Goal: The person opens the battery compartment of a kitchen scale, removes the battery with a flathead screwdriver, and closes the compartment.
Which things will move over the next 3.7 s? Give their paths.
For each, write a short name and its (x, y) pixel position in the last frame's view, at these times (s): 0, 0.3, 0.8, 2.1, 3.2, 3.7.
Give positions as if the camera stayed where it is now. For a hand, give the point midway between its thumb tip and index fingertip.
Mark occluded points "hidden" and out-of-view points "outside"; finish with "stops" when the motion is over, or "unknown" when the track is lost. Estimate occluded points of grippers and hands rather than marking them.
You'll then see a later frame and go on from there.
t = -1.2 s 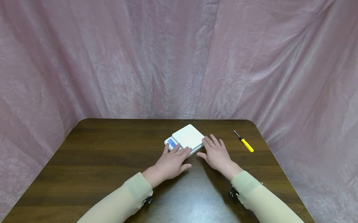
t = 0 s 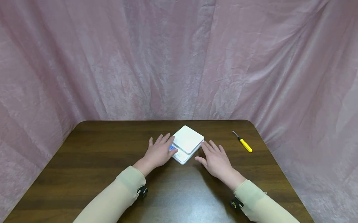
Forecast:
left hand: (174, 143) (173, 143) (173, 144) (180, 157) (172, 145) (174, 139)
right hand: (197, 150) (195, 152) (193, 153) (195, 149) (196, 144) (194, 141)

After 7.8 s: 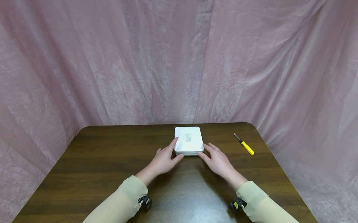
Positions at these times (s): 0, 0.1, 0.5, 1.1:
right hand: (199, 148) (199, 149) (198, 150) (196, 155)

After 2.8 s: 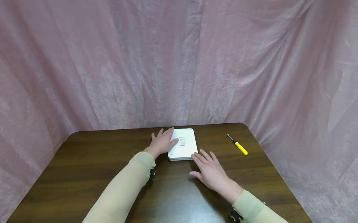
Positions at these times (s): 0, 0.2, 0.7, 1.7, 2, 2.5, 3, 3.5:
white digital kitchen scale: (182, 144) (182, 144) (184, 145) (185, 147) (185, 147) (186, 147) stops
left hand: (174, 133) (174, 133) (172, 134) (169, 146) (169, 148) (171, 154) (173, 159) (175, 163)
right hand: (189, 163) (189, 163) (192, 161) (195, 154) (196, 151) (196, 148) (197, 146) (196, 145)

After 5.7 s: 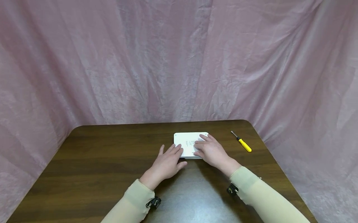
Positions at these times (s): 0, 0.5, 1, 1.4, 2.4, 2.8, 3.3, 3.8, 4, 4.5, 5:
small white battery cover: (192, 150) (192, 150) (193, 150) (193, 149) (193, 149) (192, 149) (193, 147) (193, 145) (193, 144) (200, 143) hidden
right hand: (193, 151) (192, 151) (193, 151) (192, 148) (192, 151) (192, 151) (192, 148) (194, 145) (194, 144) (200, 143) unknown

